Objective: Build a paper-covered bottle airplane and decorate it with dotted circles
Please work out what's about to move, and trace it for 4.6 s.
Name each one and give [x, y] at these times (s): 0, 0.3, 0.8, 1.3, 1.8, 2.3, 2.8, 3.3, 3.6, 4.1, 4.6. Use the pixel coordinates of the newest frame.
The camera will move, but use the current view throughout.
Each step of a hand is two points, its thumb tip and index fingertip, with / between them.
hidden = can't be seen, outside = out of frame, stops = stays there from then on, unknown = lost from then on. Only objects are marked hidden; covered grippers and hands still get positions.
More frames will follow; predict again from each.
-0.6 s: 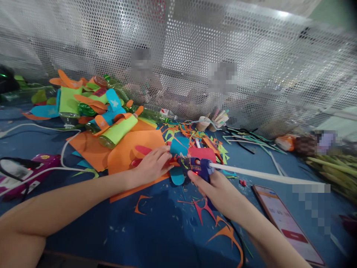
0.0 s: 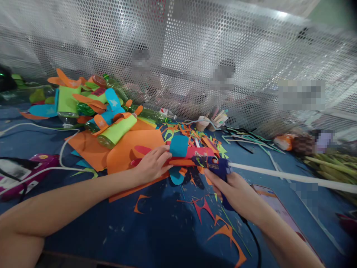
red bottle airplane with blue wings: [181, 156] [182, 155] [182, 155] [182, 154] [183, 154] [182, 153] [183, 153] [183, 153] [182, 152] [186, 146] [187, 126]
dark blue hot glue gun: [218, 167] [224, 167] [222, 168] [242, 156] [224, 175] [200, 173] stops
left hand: [173, 165]/[171, 158] [172, 165]/[171, 158] [172, 166]/[170, 159] [170, 163]/[173, 160] [171, 162]/[172, 154] [171, 162]/[172, 156] [171, 162]/[169, 157] [169, 159]/[170, 152] [170, 159]/[168, 149] [173, 145]/[173, 137] [176, 128]/[174, 122]
right hand: [205, 170]/[216, 189] [209, 172]/[227, 194] [208, 173]/[223, 195] [231, 164]/[237, 168] [222, 183]/[230, 183] [194, 169]/[186, 157] [201, 165]/[198, 154] [196, 165]/[194, 151] [197, 166]/[194, 154] [217, 158]/[222, 144] [207, 163]/[206, 157]

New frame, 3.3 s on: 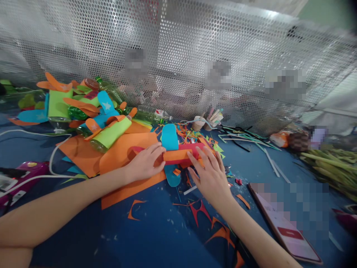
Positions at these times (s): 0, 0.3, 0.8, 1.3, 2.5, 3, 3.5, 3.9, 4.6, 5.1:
red bottle airplane with blue wings: [177, 155] [177, 153] [181, 147] [182, 127] [183, 134] [185, 134] [180, 133] stops
large orange paper sheet: [126, 160] [126, 160] [126, 160] [126, 160] [126, 160] [126, 160] [138, 170] [139, 169] [136, 112] [130, 114]
left hand: [164, 161]/[165, 154] [165, 161]/[163, 152] [167, 147]/[168, 139] [171, 130]/[168, 123] [176, 131]/[181, 129] [180, 136]/[184, 133] [153, 160]/[148, 149] [144, 155]/[147, 138] [120, 99]/[122, 97] [169, 133]/[169, 127]
right hand: [192, 167]/[189, 153] [192, 168]/[189, 155] [212, 158]/[216, 144] [202, 164]/[201, 158] [194, 169]/[191, 166] [194, 169]/[190, 165] [194, 167]/[186, 161] [181, 158]/[177, 153] [186, 165]/[186, 160] [189, 164]/[187, 165]

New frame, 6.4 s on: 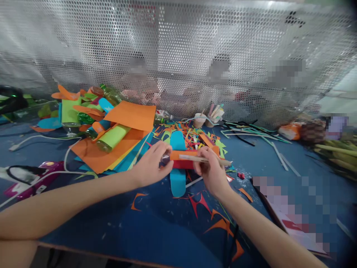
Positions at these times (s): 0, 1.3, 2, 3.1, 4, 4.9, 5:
dark blue hot glue gun: [196, 168] [196, 168] [196, 168] [233, 179] [229, 164] [232, 169] [232, 169]
white marker pen: [202, 159] [203, 172] [198, 176] [237, 192] [235, 160] [196, 175] [195, 178]
left hand: [172, 161]/[173, 155] [180, 189]/[180, 180] [179, 206]/[183, 189] [179, 202]/[178, 183] [179, 201]/[179, 182] [179, 203]/[181, 187] [179, 203]/[182, 187]
right hand: [203, 150]/[200, 157] [203, 160]/[198, 170] [191, 166]/[195, 174] [228, 195]/[230, 194] [232, 174]/[227, 168] [189, 166]/[194, 173] [187, 168]/[193, 176]

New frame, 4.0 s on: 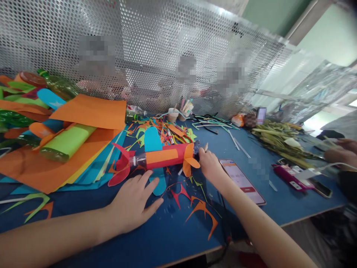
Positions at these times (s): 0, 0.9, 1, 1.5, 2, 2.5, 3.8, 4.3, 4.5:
white marker pen: [205, 148] [174, 168] [174, 171] [174, 177] [175, 173] [173, 172] [177, 172] [175, 179] [175, 179]
left hand: [160, 199]/[158, 180] [160, 200]/[161, 184] [161, 201]/[162, 183] [160, 201]/[157, 181] [161, 207]/[165, 186] [162, 208]/[164, 190] stops
right hand: [204, 161]/[200, 157] [167, 161]/[173, 167] [165, 163]/[172, 170] [181, 158]/[173, 177] [165, 168]/[170, 170] [163, 165]/[172, 171] [168, 167]/[174, 172] [164, 174]/[172, 178] [163, 173]/[172, 178]

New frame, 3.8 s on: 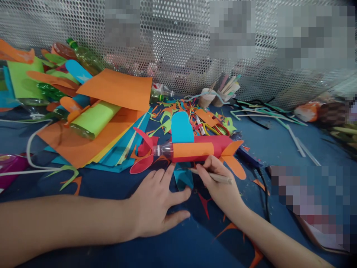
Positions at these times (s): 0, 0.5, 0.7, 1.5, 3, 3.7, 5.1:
white marker pen: [211, 175] [208, 184] [207, 184] [209, 179] [207, 174] stops
right hand: [197, 165]/[207, 173] [192, 173]/[203, 182] [192, 172]/[203, 181] [196, 169]/[207, 178] [195, 166]/[204, 173] stops

